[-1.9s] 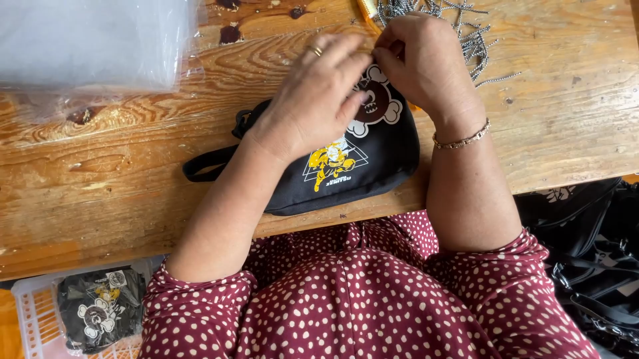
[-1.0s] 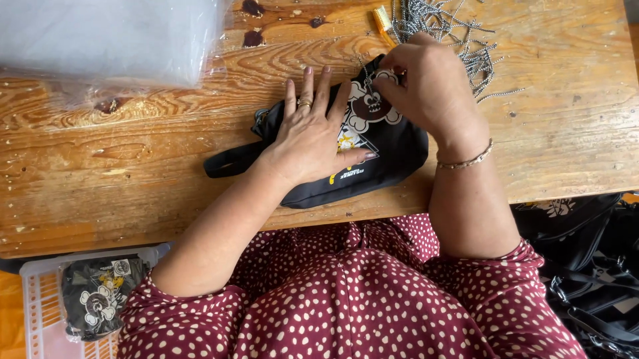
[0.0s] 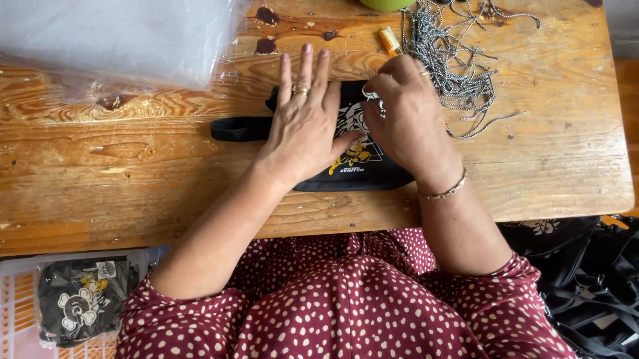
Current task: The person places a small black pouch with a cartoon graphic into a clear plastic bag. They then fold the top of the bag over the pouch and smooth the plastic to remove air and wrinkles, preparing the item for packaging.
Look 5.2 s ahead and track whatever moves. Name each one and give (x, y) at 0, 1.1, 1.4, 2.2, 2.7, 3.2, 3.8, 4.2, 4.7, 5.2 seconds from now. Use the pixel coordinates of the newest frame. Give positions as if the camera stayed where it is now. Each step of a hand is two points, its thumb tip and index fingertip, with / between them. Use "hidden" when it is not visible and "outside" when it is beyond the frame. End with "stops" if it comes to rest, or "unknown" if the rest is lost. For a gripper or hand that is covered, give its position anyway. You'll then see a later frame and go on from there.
skull and crossbones tag: (373, 104) (392, 104) stops
CHIPIND sticker: hidden hidden hidden hidden hidden outside outside (385, 61) (366, 101) (353, 149)
left hand: (367, 133)/(333, 79) (357, 108)/(349, 85) (365, 22)/(371, 29) outside outside outside outside (371, 64)/(375, 43) (340, 98)/(356, 86) (331, 144)/(333, 142)
right hand: (369, 102)/(369, 87) (387, 97)/(389, 91) (429, 30)/(430, 38) outside outside outside outside (411, 67)/(419, 49) (392, 98)/(396, 80) (374, 149)/(372, 140)

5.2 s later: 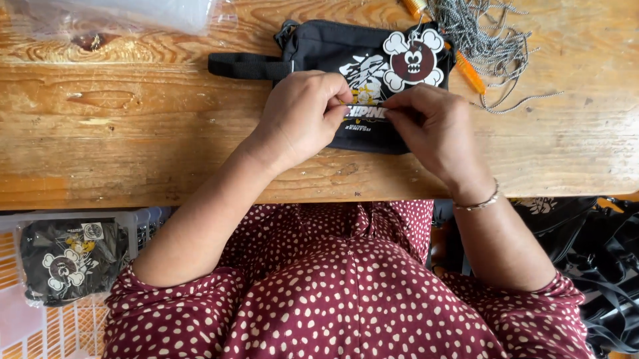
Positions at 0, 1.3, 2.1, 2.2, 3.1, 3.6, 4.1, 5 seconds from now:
black pouch with cartoon graphic: (364, 82) (355, 87) (365, 91) (369, 88) (368, 88) (369, 92) (367, 104) (349, 106)
skull and crossbones tag: (413, 60) (413, 60) (425, 93) (424, 91) (406, 123) (368, 140) stops
CHIPIND sticker: (365, 112) (323, 145) (325, 130) (325, 122) hidden hidden (282, 75) (282, 75)
left hand: (341, 106)/(344, 103) (318, 156)/(324, 131) (329, 103)/(318, 65) (355, 103)/(309, 47) (377, 140)/(315, 26) (365, 133)/(307, 2) (344, 23)/(334, 21) (335, 14)/(336, 11)
right hand: (388, 113)/(387, 103) (345, 148)/(355, 128) (436, 78)/(443, 75) (439, 82)/(445, 69) (405, 134)/(403, 110) (401, 50)/(401, 15) (409, 38)/(402, 19) (350, 9)/(358, 23)

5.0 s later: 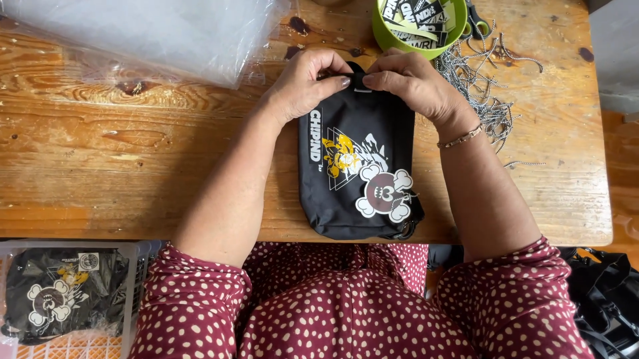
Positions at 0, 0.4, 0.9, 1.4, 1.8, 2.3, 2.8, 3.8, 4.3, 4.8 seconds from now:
black pouch with cartoon graphic: (357, 156) (357, 156) (352, 163) (357, 157) (357, 156) (363, 150) (352, 144) (365, 145) (364, 145) (348, 158)
left hand: (350, 81)/(352, 78) (348, 80)/(350, 75) (349, 87)/(354, 83) (348, 82)/(351, 76) (350, 79)/(352, 75) (349, 76)/(351, 73) (335, 68)/(337, 68) (363, 78)/(342, 69) (368, 73)/(346, 68) (268, 21)/(257, 20)
right hand: (365, 79)/(370, 89) (415, 60)/(381, 72) (401, 93)/(378, 83) (381, 105)/(376, 96) (381, 104)/(375, 89) (427, 59)/(392, 110) (372, 110)/(404, 113) (376, 113)/(411, 76) (379, 117)/(402, 104) (403, 102)/(421, 106)

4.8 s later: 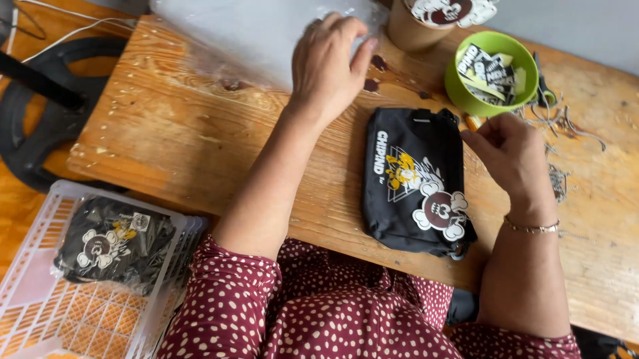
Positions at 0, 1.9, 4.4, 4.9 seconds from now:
clear plastic bag: (270, 35) (333, 42) (377, 118) (388, 113)
right hand: (466, 136)/(484, 142) (355, 80)/(340, 60) (431, 84)/(460, 60) (368, 154)/(346, 127)

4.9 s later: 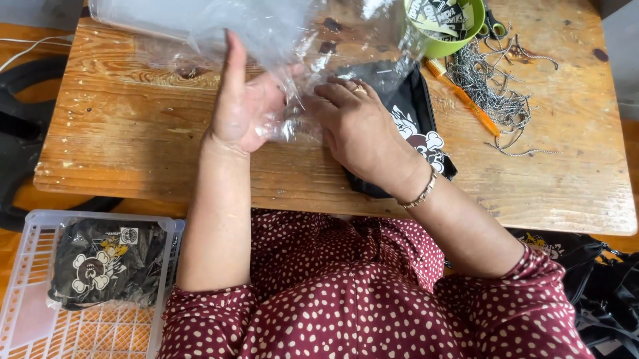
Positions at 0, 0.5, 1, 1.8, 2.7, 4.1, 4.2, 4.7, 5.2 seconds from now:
black pouch with cartoon graphic: (404, 125) (404, 125) (404, 125) (404, 125) (404, 125) (402, 125) (408, 120) (421, 128) (450, 137)
skull and crossbones tag: (429, 150) (429, 150) (429, 150) (429, 150) (429, 150) (429, 150) (429, 150) (429, 150) (517, 169)
CHIPIND sticker: (357, 107) (357, 107) (357, 107) (357, 107) (357, 107) (357, 107) (357, 107) (357, 107) (411, 112)
clear plastic bag: (334, 70) (309, 90) (296, 81) (319, 84) (327, 87) (320, 79) (323, 76) (318, 72) (317, 70)
left hand: (230, 40)/(318, 64) (184, 54)/(259, 47) (273, 87)/(231, 57) (284, 99)/(232, 89) (313, 100)/(315, 92) (319, 108)/(335, 104) (318, 107)/(335, 103) (318, 106)/(332, 98) (309, 103)/(331, 91)
right hand: (330, 119)/(302, 96) (393, 98)/(380, 99) (409, 73)/(415, 74) (384, 92)/(379, 99) (392, 122)/(398, 123) (439, 117)/(442, 114) (444, 117)/(447, 111) (451, 118)/(450, 108) (481, 135)/(485, 115)

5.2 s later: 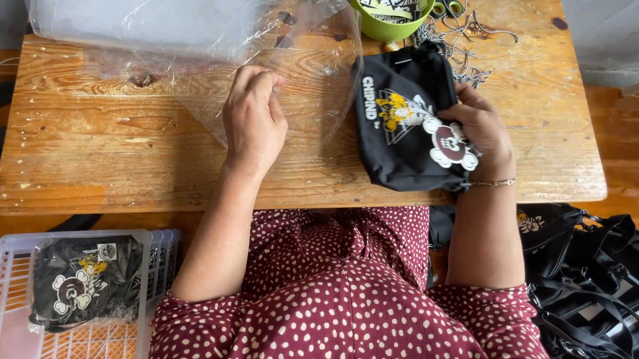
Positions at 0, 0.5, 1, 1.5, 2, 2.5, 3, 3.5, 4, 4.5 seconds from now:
black pouch with cartoon graphic: (409, 120) (419, 121) (412, 129) (397, 134) (387, 142) (380, 147) (370, 152) (367, 137) (372, 119) (364, 114)
skull and crossbones tag: (450, 144) (473, 156) (465, 168) (433, 169) (420, 172) (420, 176) (407, 171) (400, 165) (396, 155) (387, 152)
CHIPIND sticker: (369, 99) (370, 105) (363, 116) (356, 122) (346, 142) (337, 139) (329, 126) (323, 115) (336, 98) (327, 95)
clear plastic bag: (265, 65) (263, 73) (259, 72) (260, 77) (250, 80) (233, 82) (250, 68) (240, 73) (232, 81) (230, 79)
left hand: (262, 99)/(282, 85) (305, 98)/(311, 35) (318, 115)/(340, 96) (331, 116)/(360, 62) (353, 85)/(360, 53) (341, 34)/(346, 52) (371, 59)/(381, 54) (340, 109)/(304, 78) (341, 117)/(315, 83) (336, 143)/(311, 136)
right hand: (442, 115)/(443, 94) (456, 115)/(455, 89) (451, 122)/(451, 97) (430, 128)/(435, 104) (412, 132)/(414, 108) (408, 135)/(411, 105) (397, 131)/(397, 108) (397, 124)/(396, 104) (405, 114)/(408, 93) (397, 105)/(403, 86)

